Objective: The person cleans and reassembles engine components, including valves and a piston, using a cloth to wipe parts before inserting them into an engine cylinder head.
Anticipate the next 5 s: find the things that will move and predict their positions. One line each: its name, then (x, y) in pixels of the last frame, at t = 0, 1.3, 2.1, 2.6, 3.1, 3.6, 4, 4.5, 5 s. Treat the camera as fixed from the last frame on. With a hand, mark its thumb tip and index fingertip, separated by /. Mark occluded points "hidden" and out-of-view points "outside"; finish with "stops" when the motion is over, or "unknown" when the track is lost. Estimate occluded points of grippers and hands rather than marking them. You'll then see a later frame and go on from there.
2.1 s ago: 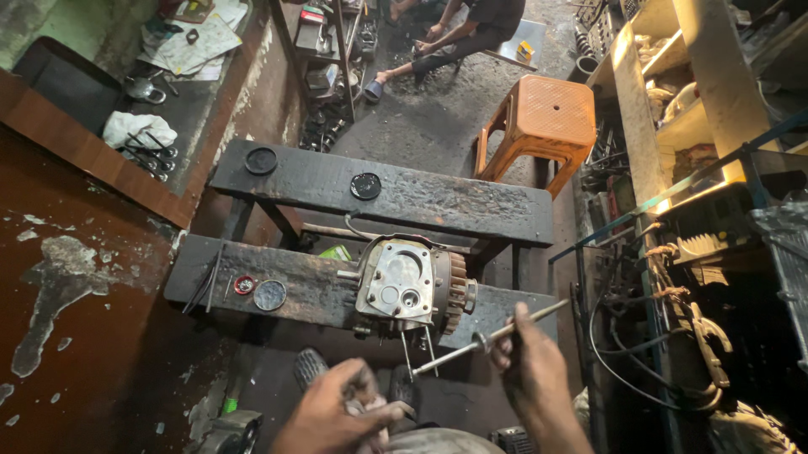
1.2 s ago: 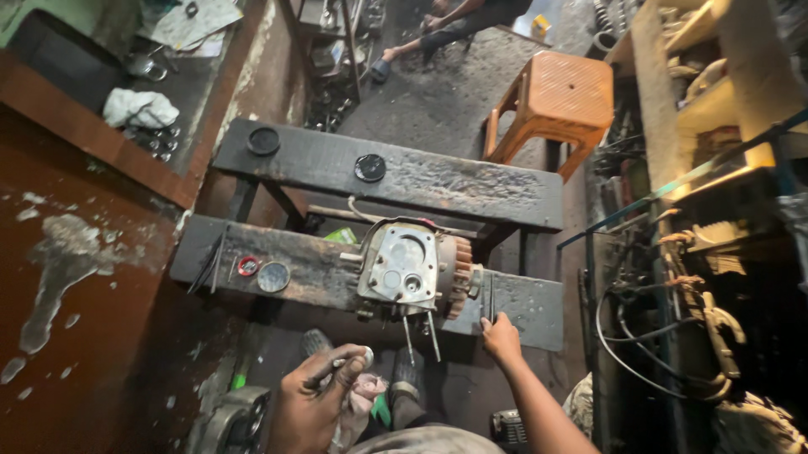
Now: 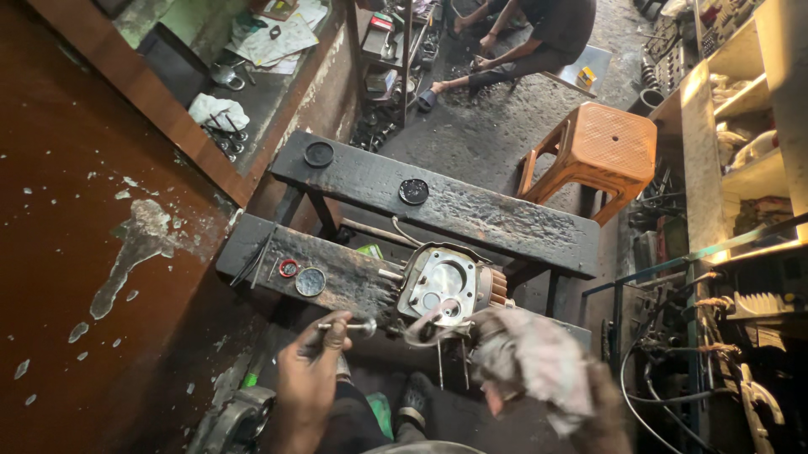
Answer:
steel engine valve: (348, 327) (320, 296) (232, 302) (227, 310) (247, 296) (356, 309) (397, 357) (419, 370) (436, 368)
dirty pinkish cloth rag: (537, 359) (521, 339) stops
left hand: (342, 329)/(348, 318) (309, 284)/(311, 277) (218, 293)/(221, 289) (212, 300)/(215, 297) (239, 292)/(236, 276) (347, 301)/(357, 285) (387, 349)/(398, 338) (413, 367)/(423, 353) (428, 364)/(436, 348)
right hand: (584, 349)/(541, 332) (409, 307)/(412, 298) (361, 316)/(348, 283) (363, 311)/(349, 278) (332, 319)/(332, 277) (396, 428)/(414, 320) (437, 452)/(439, 374) (451, 440)/(482, 373) (460, 430)/(479, 361)

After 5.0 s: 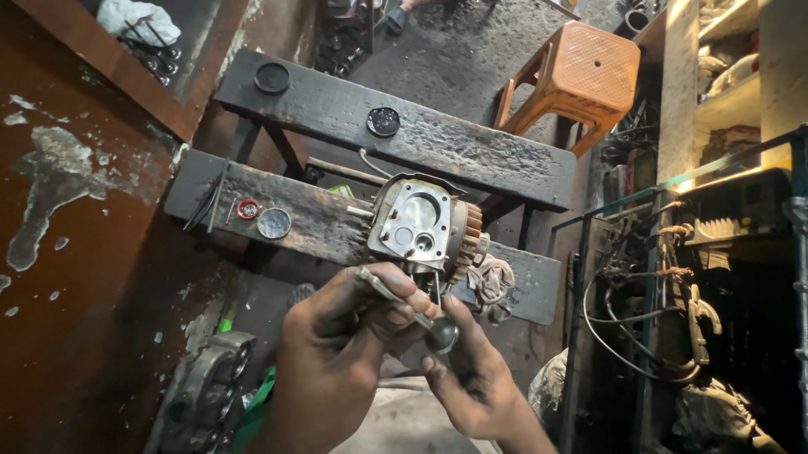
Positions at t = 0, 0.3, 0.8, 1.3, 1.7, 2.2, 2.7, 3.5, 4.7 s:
steel engine valve: (408, 310) (418, 313) (414, 318) (417, 304) (419, 304) (418, 293) (428, 288) (425, 286) (413, 287)
left hand: (399, 307)/(407, 290) (412, 313)/(420, 295) (403, 316)/(414, 292) (406, 305)/(410, 282) (416, 305)/(416, 282) (420, 292)/(412, 275) (432, 284)/(423, 270) (432, 276)/(423, 274) (424, 279)/(410, 282)
right hand: (435, 370)/(454, 301) (445, 369)/(485, 304) (440, 367)/(468, 326) (444, 363)/(471, 295) (436, 361)/(472, 307) (450, 349)/(455, 310) (449, 349)/(476, 284) (449, 348)/(466, 294) (458, 338)/(466, 294)

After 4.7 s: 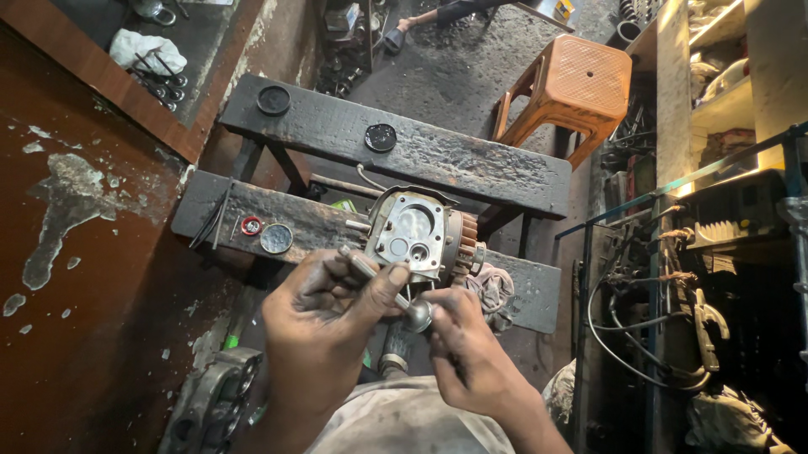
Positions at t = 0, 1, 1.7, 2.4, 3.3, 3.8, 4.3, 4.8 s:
steel engine valve: (386, 285) (306, 293) (269, 297) (78, 337) (53, 330) (51, 314) (122, 221) (221, 229)
left hand: (396, 277)/(384, 281) (312, 277)/(300, 280) (272, 276)/(256, 291) (81, 321)/(74, 337) (57, 319)/(40, 327) (50, 303)/(42, 306) (111, 225)/(126, 203) (210, 230)/(225, 202)
right hand: (442, 338)/(440, 292) (440, 292)/(447, 254) (473, 287)/(442, 256) (290, 276)/(269, 244) (278, 255)/(264, 226) (267, 247)/(244, 212) (231, 315)/(193, 215) (330, 360)/(293, 252)

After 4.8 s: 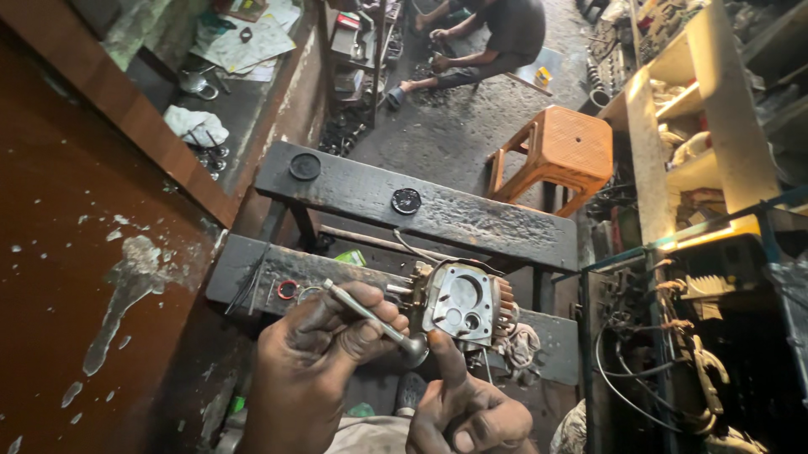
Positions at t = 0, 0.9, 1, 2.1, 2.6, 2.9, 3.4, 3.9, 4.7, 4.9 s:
steel engine valve: (376, 322) (355, 305) (356, 304) (325, 267) (323, 265) (355, 271) (491, 325) (488, 318) (467, 319) (467, 319)
left hand: (371, 324)/(374, 294) (347, 314)/(351, 295) (346, 311)/(345, 291) (181, 410)/(175, 402) (183, 411)/(176, 396) (199, 367)/(190, 352) (325, 350)/(320, 333) (350, 381)/(342, 364) (371, 396)/(358, 376) (370, 402)/(362, 382)
right hand: (476, 442)/(433, 338) (426, 365)/(399, 284) (419, 349)/(412, 268) (318, 269)/(326, 238) (317, 264)/(321, 233) (331, 272)/(354, 244) (506, 335)/(544, 313) (489, 325)/(511, 306) (507, 353)/(520, 318) (523, 337)/(534, 316)

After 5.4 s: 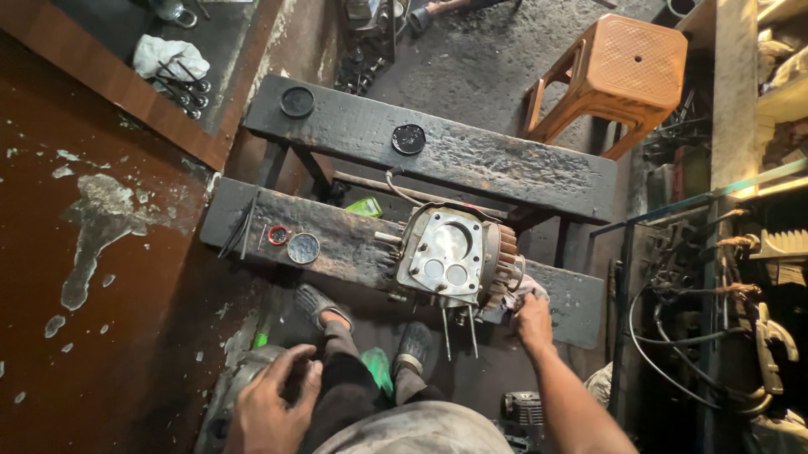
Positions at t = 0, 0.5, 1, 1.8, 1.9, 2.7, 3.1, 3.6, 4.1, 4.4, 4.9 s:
steel engine valve: (433, 269) (433, 269) (433, 269) (433, 269) (433, 269) (433, 269) (433, 269) (408, 280) (421, 277) (435, 255) (383, 329)
valve lapping stick with suction cup: hidden hidden (546, 307) (448, 255) (450, 258) (448, 251) (442, 255) (435, 265) (457, 258) (591, 219) (484, 285)
left hand: (317, 369)/(308, 348) (329, 363)/(321, 340) (317, 368)/(309, 339) (292, 363)/(282, 333) (296, 359)/(285, 330) (302, 365)/(290, 336) (302, 367)/(291, 336) (314, 369)/(305, 339) (338, 370)/(329, 338) (340, 372)/(331, 345) (347, 371)/(345, 346)
right hand: (520, 305)/(522, 297) (483, 310)/(494, 306) (516, 303)/(523, 307) (439, 276)/(440, 265) (440, 278)/(433, 270) (441, 280)/(429, 269) (436, 284)/(424, 271) (447, 263)/(448, 241) (435, 275)/(446, 243) (561, 235)/(601, 208) (495, 282)/(482, 282)

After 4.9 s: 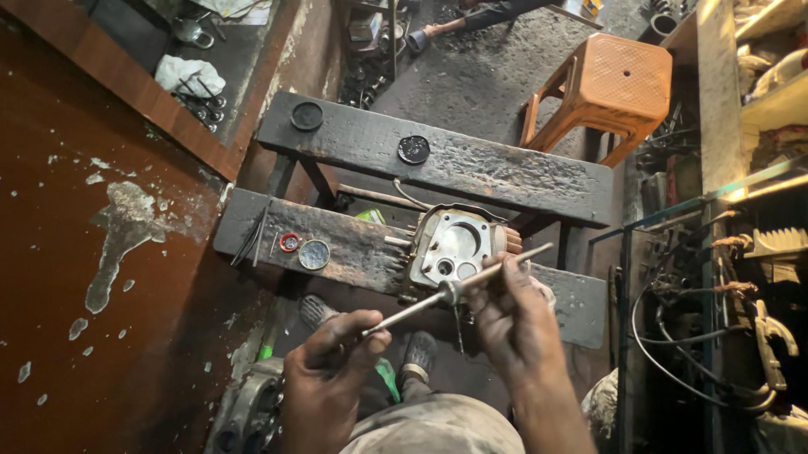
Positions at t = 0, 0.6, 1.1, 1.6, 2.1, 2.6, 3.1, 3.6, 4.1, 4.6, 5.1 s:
steel engine valve: (408, 311) (371, 342) (376, 342) (408, 316) (427, 343) (432, 336) (437, 329) (487, 334) (409, 362) (395, 377) (392, 341)
valve lapping stick with suction cup: (501, 266) (516, 296) hidden hidden hidden hidden hidden hidden hidden hidden hidden
dirty pinkish cloth rag: (543, 296) (543, 296) (551, 287) (620, 335) (534, 440) outside hidden outside hidden hidden (536, 391)
left hand: (380, 343)/(377, 322) (375, 343)/(370, 324) (383, 347)/(381, 328) (407, 325)/(407, 303) (423, 366)/(435, 340) (410, 364)/(420, 336) (425, 360)/(412, 331) (432, 396)/(424, 365) (377, 358)/(388, 346) (439, 397)/(446, 375) (410, 352)/(415, 342)
right hand: (511, 263)/(499, 264) (515, 294)/(526, 291) (523, 311)/(528, 301) (548, 324)/(535, 303) (429, 388)/(438, 369) (484, 326)/(455, 307) (483, 343)/(472, 311) (458, 367)/(438, 331) (473, 361)/(460, 336) (488, 377)/(442, 321) (446, 387)/(445, 361)

